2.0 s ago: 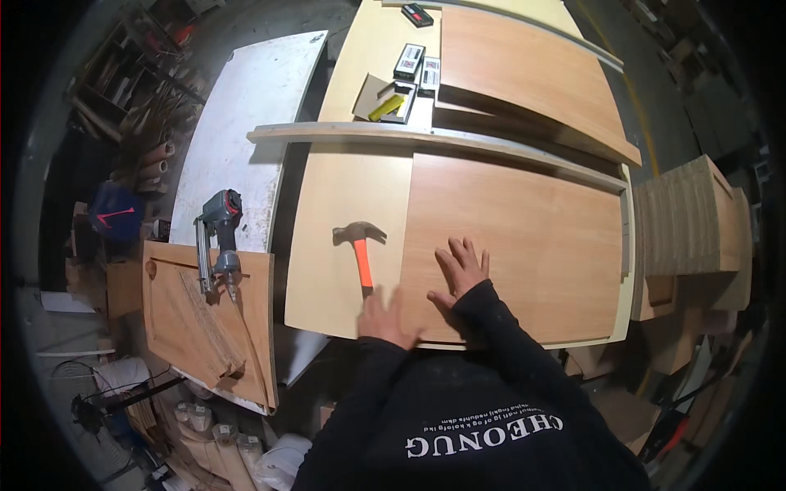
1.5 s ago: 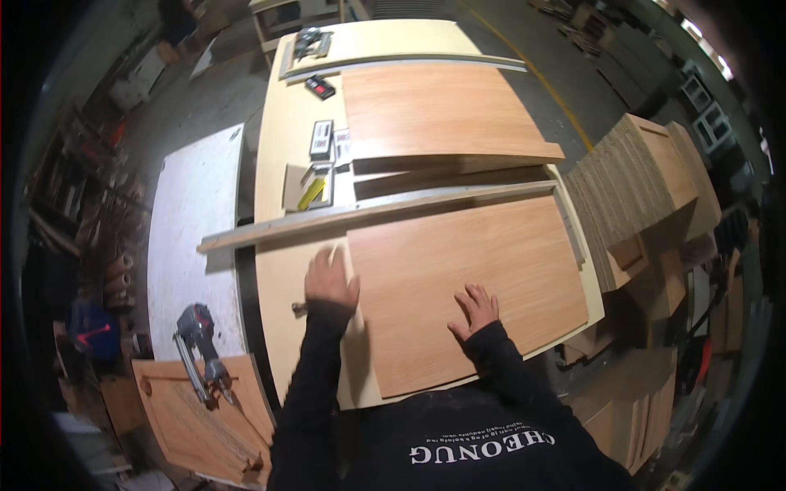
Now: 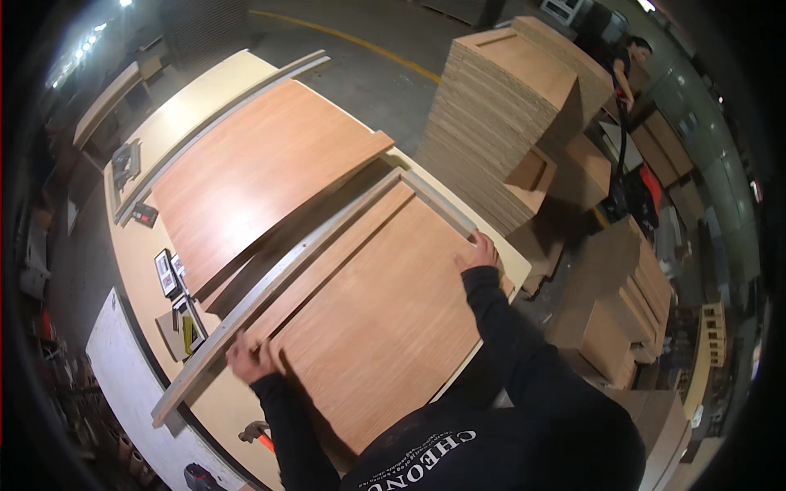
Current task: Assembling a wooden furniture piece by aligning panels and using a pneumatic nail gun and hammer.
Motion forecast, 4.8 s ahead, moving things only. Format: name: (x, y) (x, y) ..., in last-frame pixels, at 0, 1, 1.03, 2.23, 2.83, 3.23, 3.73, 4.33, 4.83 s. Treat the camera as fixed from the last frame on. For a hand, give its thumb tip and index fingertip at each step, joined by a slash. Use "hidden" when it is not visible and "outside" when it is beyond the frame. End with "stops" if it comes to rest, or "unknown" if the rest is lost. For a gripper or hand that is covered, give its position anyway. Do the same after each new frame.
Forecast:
claw hammer with orange handle: (264, 439) (264, 439) (264, 439) (284, 443) outside outside stops
gray pneumatic nail gun: (203, 479) (203, 479) (203, 479) (203, 479) (203, 479) (197, 484) (216, 388) (223, 376) (245, 435)
long wooden strip: (334, 258) (317, 269) (318, 268) (281, 312) (281, 308) (300, 280) (311, 275) (323, 269) (325, 265)
left hand: (264, 344)/(242, 338) (254, 362)/(235, 359) (254, 362)/(237, 360) (300, 449)/(286, 454) outside (217, 487)/(212, 486) (232, 421)/(226, 408) (231, 403)/(224, 384) (262, 461)/(242, 442)
right hand: (453, 260)/(471, 239) (290, 327)/(265, 278) (288, 330)/(262, 282) (283, 326)/(260, 286) (288, 317)/(268, 281) (278, 328)/(261, 289) (275, 334)/(260, 296) stops

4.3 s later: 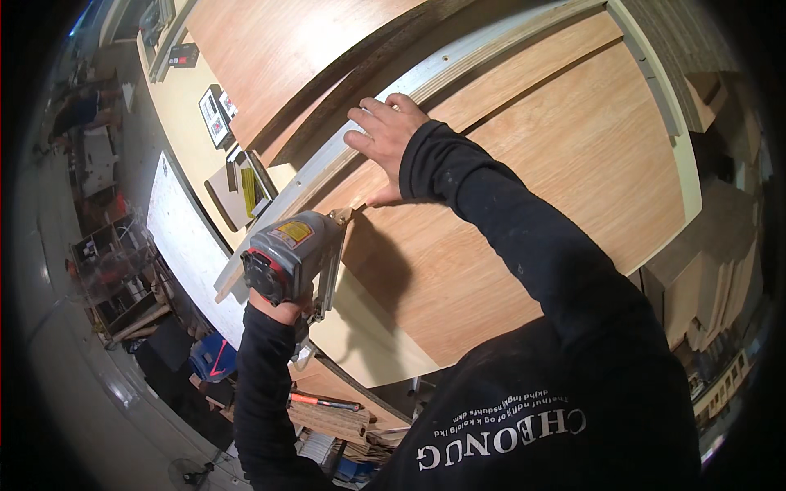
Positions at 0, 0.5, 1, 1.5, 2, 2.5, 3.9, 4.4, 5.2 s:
gray pneumatic nail gun: (297, 258) (321, 350) (375, 239) (371, 193) (396, 178) (469, 85) (506, 187) (481, 258) (478, 297)
long wooden strip: (473, 104) (468, 97) (501, 84) (510, 78) (519, 75) (518, 63) (452, 75) stops
left hand: (307, 290)/(299, 261) (337, 375)/(316, 345) (395, 267)/(388, 249) (396, 220)/(388, 198) (429, 210)/(412, 174) (525, 93)/(523, 69) (354, 407)/(342, 425) (362, 405)/(347, 416) (346, 419)/(341, 411)
right hand: (375, 191)/(357, 134) (381, 189)/(353, 130) (553, 71)/(530, 7) (550, 70)/(534, 10) (536, 30)/outside (540, 23)/(536, 12) (599, 128)/(594, 105) (466, 285)/(456, 264) (416, 350)/(402, 339)

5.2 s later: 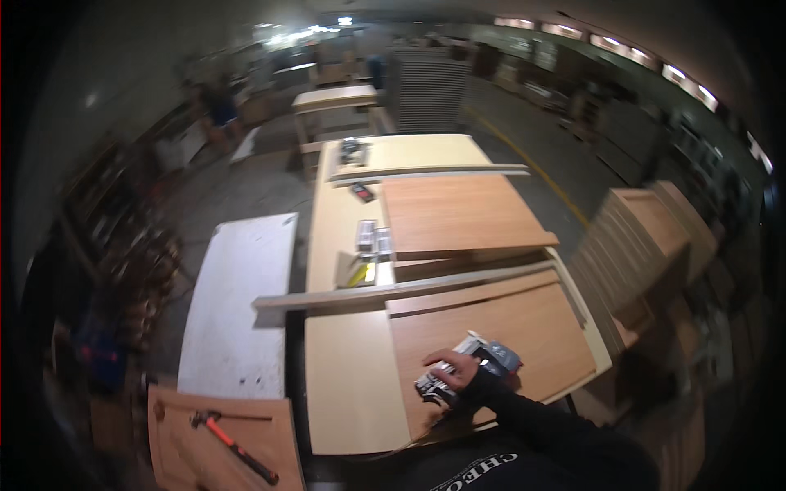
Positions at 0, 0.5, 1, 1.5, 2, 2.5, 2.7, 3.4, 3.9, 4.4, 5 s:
short wooden strip: hidden (502, 332) (569, 340) (552, 325) (555, 326) (557, 327) (559, 324) (551, 326) (553, 325) stops
short wooden strip: hidden (417, 335) (455, 319) stops
left hand: (234, 486)/(229, 478) (409, 392)/(392, 367) (527, 363)/(518, 335) (549, 355)/(537, 328) (555, 355)/(536, 325) (560, 355)/(541, 323) (559, 360)/(540, 326) (542, 332)/(526, 305) unknown
right hand: (435, 371)/(429, 362) (487, 349)/(477, 348) (553, 368)/(568, 346) (550, 368)/(564, 342) (562, 375)/(571, 353) (574, 372)/(572, 340) (578, 374)/(574, 343) (566, 374)/(565, 341) (577, 376)/(570, 348) stops

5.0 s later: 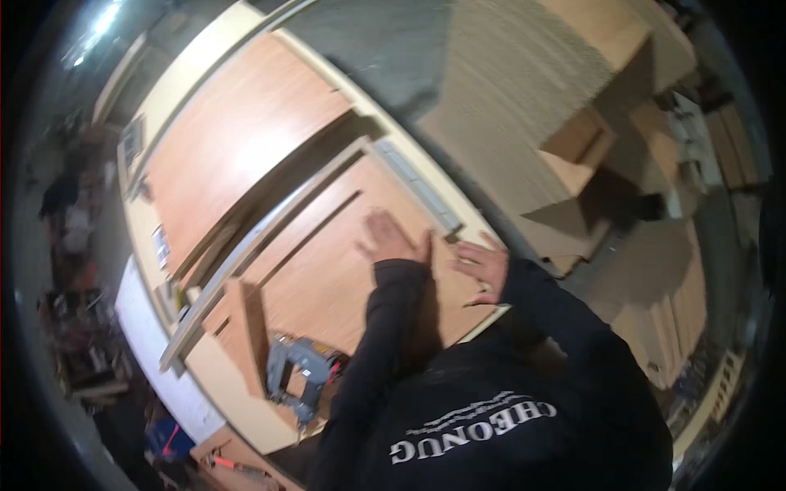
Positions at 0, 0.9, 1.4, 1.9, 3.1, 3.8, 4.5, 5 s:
gray pneumatic nail gun: (302, 374) (311, 353) (312, 214) (327, 182) (335, 166) (329, 192) (346, 172) (363, 204)
short wooden strip: (420, 223) (420, 234) (418, 236) (419, 236) hidden (421, 238) (423, 237) (425, 246)
left hand: (428, 232)/(380, 210) (323, 364)/(303, 343) (307, 242)/(307, 213) (321, 205)/(322, 197) (334, 185)/(331, 185) (327, 211)/(328, 208) (345, 192)/(340, 191) (362, 227)/(360, 220)

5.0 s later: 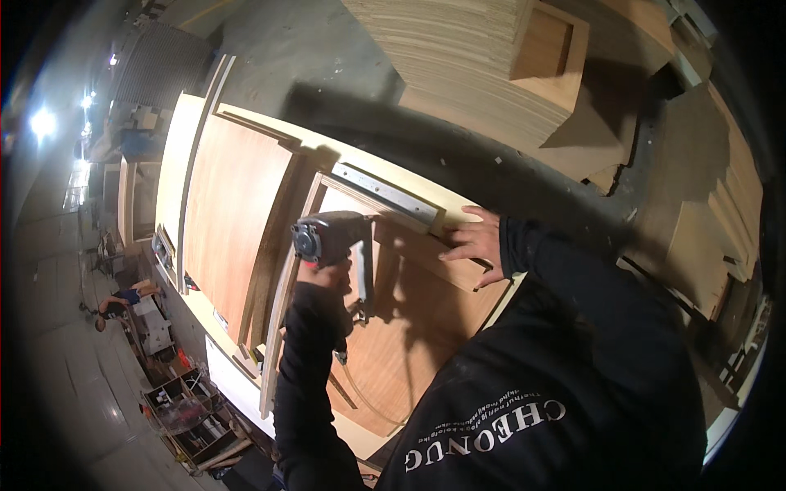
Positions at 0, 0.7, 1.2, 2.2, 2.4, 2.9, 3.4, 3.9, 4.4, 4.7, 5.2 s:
gray pneumatic nail gun: (334, 243) (355, 253) (360, 273) (353, 278) (374, 288) (415, 318) (419, 320) (426, 304) (416, 304) (382, 319) (394, 323)
short wooden strip: (420, 245) (423, 248) (421, 250) (414, 247) (414, 242) (410, 246) (410, 246) (404, 243) (405, 242) (410, 243) (420, 244)
left hand: (346, 260)/(345, 252) (369, 272)/(367, 259) (371, 287)/(371, 275) (367, 293)/(367, 285) (385, 304)/(386, 294) (425, 342)/(423, 318) (423, 342)/(429, 316) (430, 331)/(433, 305) (423, 329)/(426, 301) (402, 338)/(385, 318) (407, 337)/(380, 329)
right hand: (483, 284)/(446, 255) (482, 283)/(450, 253) (481, 284)/(449, 251) (481, 283)/(450, 252) (484, 283)/(450, 254) (478, 279)/(443, 255) (477, 278)/(442, 254) (477, 274)/(441, 251) (473, 292)/(476, 262) (475, 287)/(477, 258) (491, 274)/(490, 243)

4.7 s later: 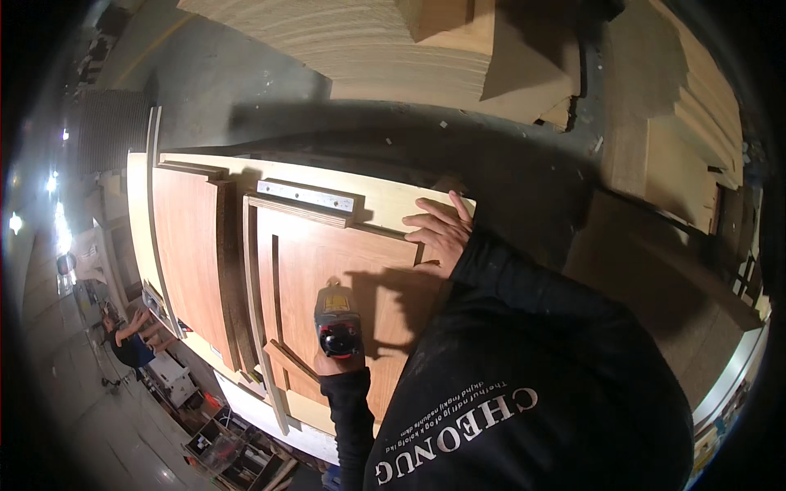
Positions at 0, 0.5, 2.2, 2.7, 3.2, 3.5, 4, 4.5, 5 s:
claw hammer with orange handle: hidden outside (284, 407) (373, 222) (396, 215) (399, 217) (416, 213) (398, 227) (268, 397)
gray pneumatic nail gun: (336, 322) (353, 325) (358, 333) stops
left hand: (360, 335)/(340, 320) (371, 332)/(346, 330) (276, 394)/(270, 387) (332, 214)/(330, 188) (340, 212)/(354, 187) (354, 214)/(371, 191) (370, 208)/(380, 184) (357, 217)/(365, 197) (294, 376)/(280, 360)
right hand: (419, 268)/(414, 238) (437, 250)/(423, 220) (403, 257)/(413, 226) (395, 268)/(405, 231) (393, 273)/(403, 238) (399, 273)/(410, 239) (399, 273)/(417, 240) (399, 274)/(417, 238) (423, 252)/(417, 218)

